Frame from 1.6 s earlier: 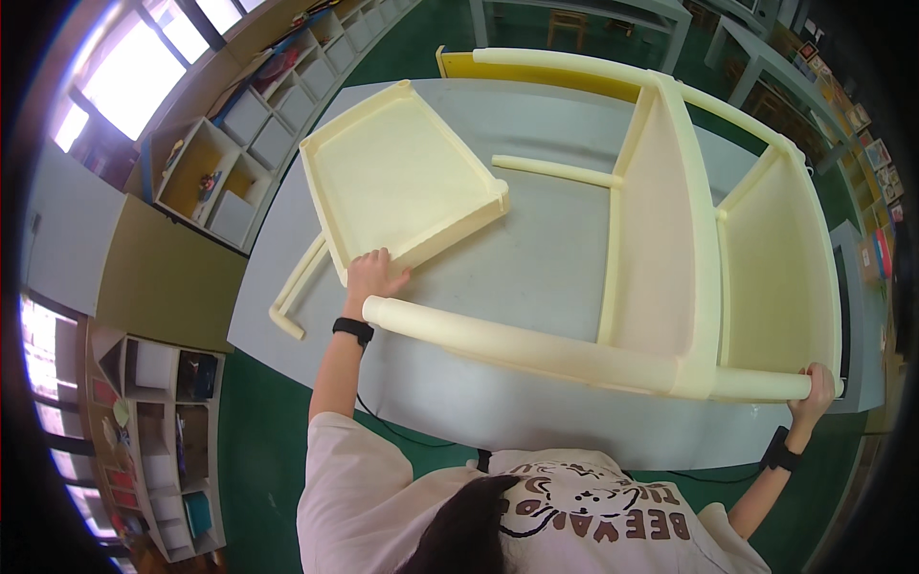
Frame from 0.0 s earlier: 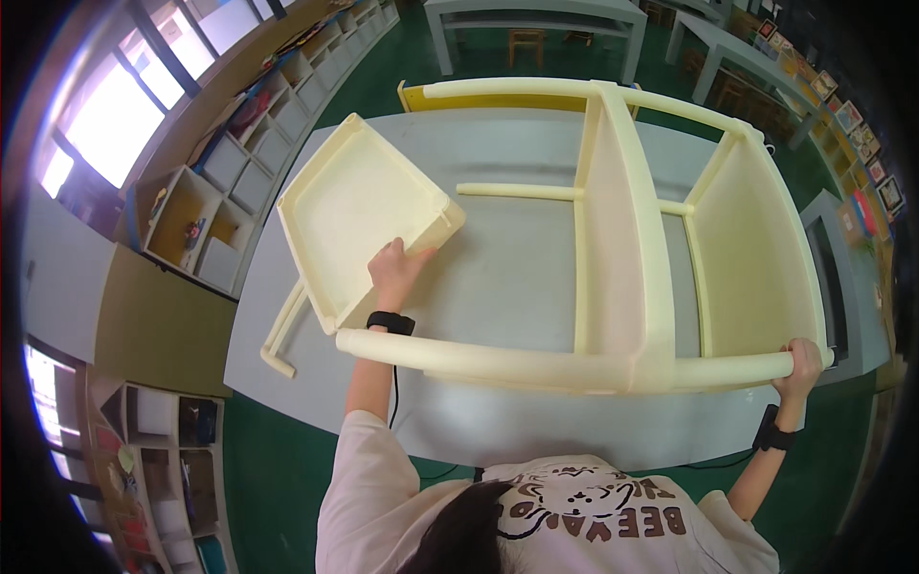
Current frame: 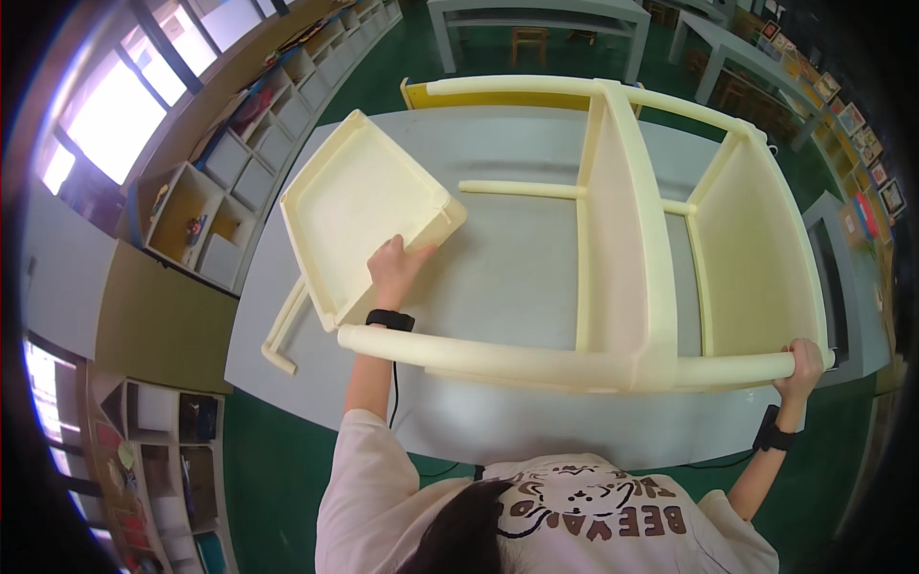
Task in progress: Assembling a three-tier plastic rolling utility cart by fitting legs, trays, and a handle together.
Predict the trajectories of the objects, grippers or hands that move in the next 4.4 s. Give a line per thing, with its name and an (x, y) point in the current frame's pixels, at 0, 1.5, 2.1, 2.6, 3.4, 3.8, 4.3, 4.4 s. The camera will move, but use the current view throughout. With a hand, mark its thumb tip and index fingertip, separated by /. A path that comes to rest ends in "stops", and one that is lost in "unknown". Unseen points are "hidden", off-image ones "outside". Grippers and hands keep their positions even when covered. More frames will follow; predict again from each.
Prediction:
cream plastic tray with drawer: (369, 215) (340, 203) (329, 196) (351, 213) (353, 234) (364, 249) (370, 244) (373, 244)
left hand: (434, 248)/(401, 258) (316, 225)/(307, 223) (295, 216)/(290, 211) (307, 267)/(301, 257) (280, 319)/(295, 294) (299, 334)/(314, 308) (304, 330)/(317, 305) (303, 327)/(319, 304)

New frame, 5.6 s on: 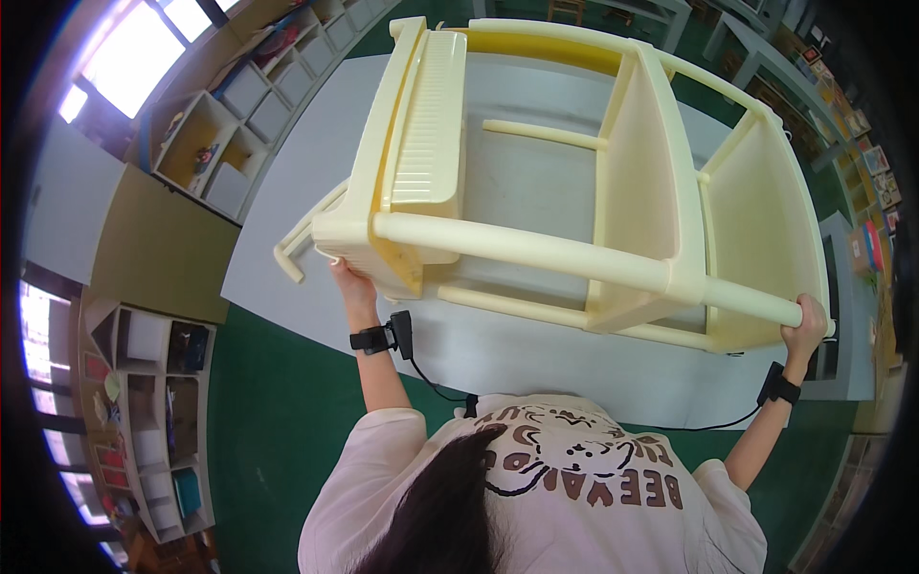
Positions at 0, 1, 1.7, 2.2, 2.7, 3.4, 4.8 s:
cream plastic tray with drawer: (402, 158) (400, 158) (405, 156) (406, 155) (424, 161) (425, 173) hidden
left hand: (334, 249)/(344, 228) (348, 229)/(337, 215) (351, 227)/(340, 209) (335, 238)/(328, 216) (326, 244)/(327, 222) (352, 251)/(364, 231) unknown
right hand: (793, 301)/(799, 303) (788, 299)/(793, 300) (789, 300)/(795, 302) (788, 302)/(795, 303) (790, 303)/(796, 302) (790, 294)/(819, 275) (472, 310)/(467, 295)

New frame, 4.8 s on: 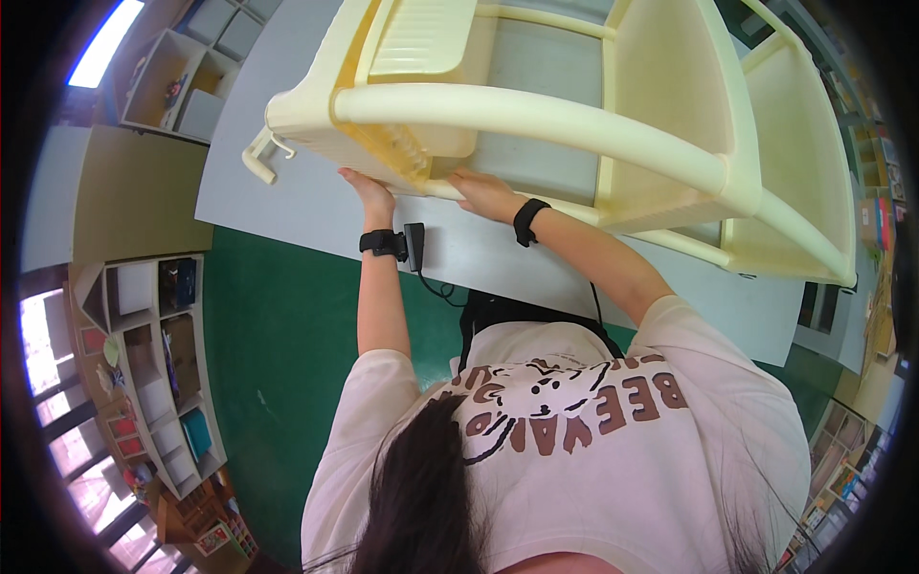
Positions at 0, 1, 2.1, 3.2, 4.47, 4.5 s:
cream plastic tray with drawer: hidden (406, 57) (404, 29) (441, 38) stops
cream cart frame with two shelves and legs: (675, 93) (679, 87) (715, 60) (661, 83) (659, 95) (658, 95)
right hand: (463, 198)/(457, 182) (459, 197)/(455, 179) (751, 272)/(753, 263) outside outside outside

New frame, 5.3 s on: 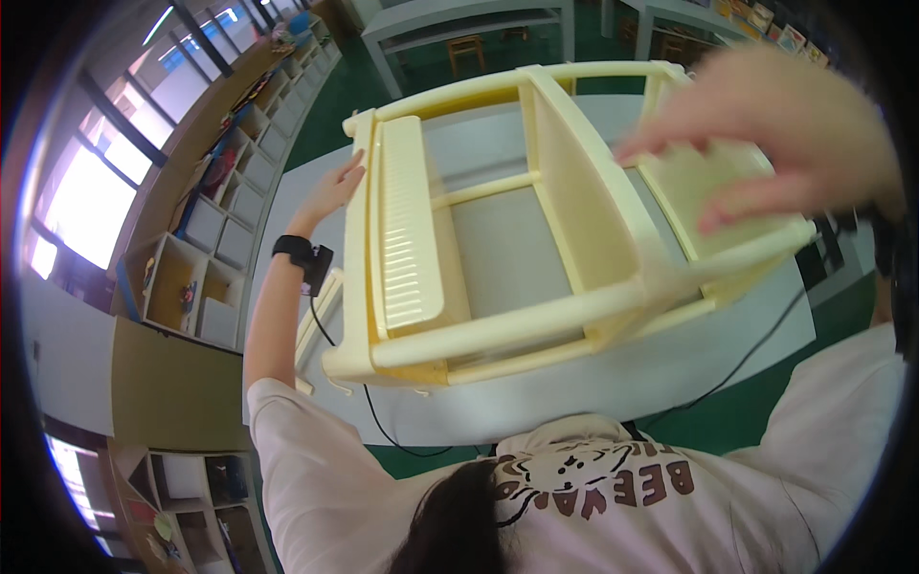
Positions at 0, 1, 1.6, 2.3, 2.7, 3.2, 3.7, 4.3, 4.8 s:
cream plastic tray with drawer: (398, 244) (401, 245) (420, 256) (482, 266) (482, 270) (506, 288) (537, 317) (537, 352) (609, 310)
cream cart frame with two shelves and legs: (589, 208) (582, 213) (592, 197) (629, 174) (630, 182) (632, 183) (630, 187) (532, 186) (508, 176)
left hand: (371, 163)/(369, 143) (368, 179)/(351, 150) (388, 190)/(361, 167) (440, 209)/(415, 197) (356, 186)/(337, 161) (400, 198)/(406, 179) (394, 270)/(400, 240) (371, 390)/(363, 357) (465, 431)/(467, 374)
right hand: (714, 223)/(636, 128) (738, 255)/(739, 230) (747, 219)/(743, 196) (753, 170)/(754, 151) (528, 439)/(536, 369) (599, 458)/(591, 407) (666, 471)/(691, 413) (724, 403)/(726, 346) (770, 264)/(769, 211)

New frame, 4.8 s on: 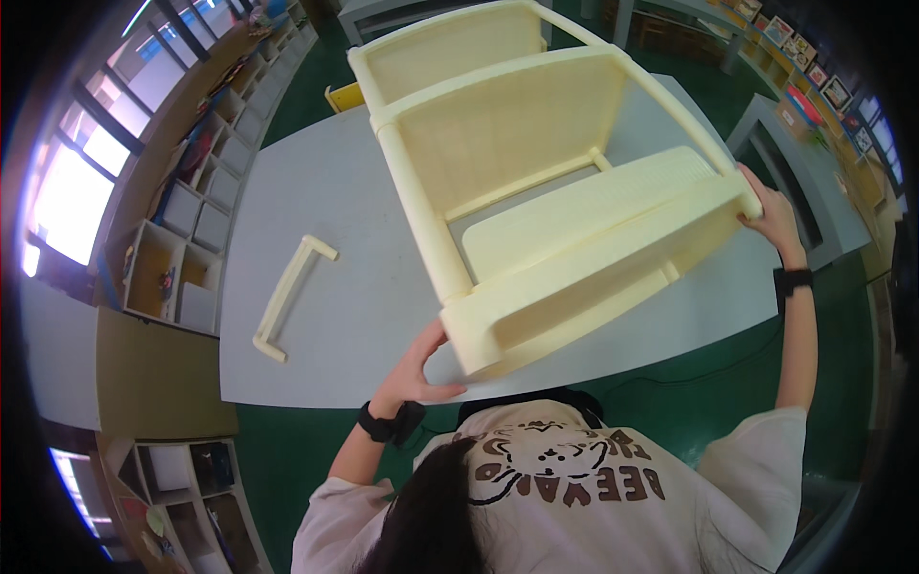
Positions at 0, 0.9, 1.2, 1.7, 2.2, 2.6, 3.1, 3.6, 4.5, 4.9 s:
cream plastic tray with drawer: (596, 255) (690, 260) (695, 264) (706, 277) (704, 274) (695, 278) (693, 252) (706, 223) stops
cream cart frame with two shelves and legs: (495, 132) (534, 152) (535, 150) (529, 152) (523, 152) (524, 149) (544, 140) (570, 128) stops
left hand: (464, 378)/(463, 318) (669, 304)/(665, 298) (589, 289)/(598, 269) (586, 301)/(588, 287) (585, 301)/(589, 287) (584, 305)/(588, 292) (575, 292)/(581, 278) (505, 201)/(512, 189) (452, 122)/(487, 92) (483, 137)/(504, 104)
right hand: (745, 215)/(741, 167) (630, 350)/(642, 337) (632, 344)/(644, 336) (634, 350)/(646, 346) (632, 346)/(644, 345) (628, 347)/(642, 343) (626, 356)/(638, 342) (734, 348)/(744, 294) (714, 312)/(706, 281) (711, 309)/(707, 278)

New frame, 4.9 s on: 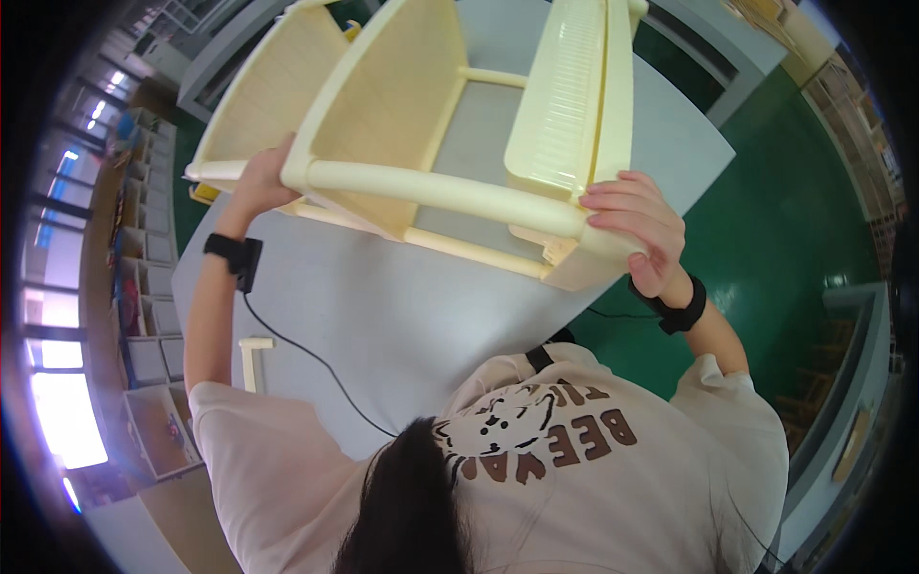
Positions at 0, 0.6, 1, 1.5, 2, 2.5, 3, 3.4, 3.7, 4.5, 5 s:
cream plastic tray with drawer: (586, 136) (579, 139) (572, 141) (566, 141) (543, 91) (545, 108) (564, 126) (582, 133) (590, 139) (609, 160) (616, 167)
cream cart frame with two shelves and legs: (381, 118) (383, 116) (380, 120) (371, 141) (359, 125) (349, 145) (340, 148) (347, 145) (338, 143) (316, 126) (317, 125)
left hand: (307, 180)/(308, 135) (289, 146)/(292, 129) (290, 146)/(292, 130) (300, 131)/(295, 122) (266, 135)/(249, 137) (305, 169)/(309, 158) (311, 176)/(323, 168) (324, 175)/(340, 169) (327, 177)/(343, 172) unknown
right hand: (624, 250)/(604, 214) (636, 242)/(607, 218) (632, 230)/(603, 211) (630, 213)/(618, 172) (588, 222)/(599, 190) (549, 254)/(553, 237) (554, 271)/(557, 260) (581, 245)/(565, 248) (580, 250)/(581, 252) (581, 234)/(565, 226) (588, 239)/(573, 230)

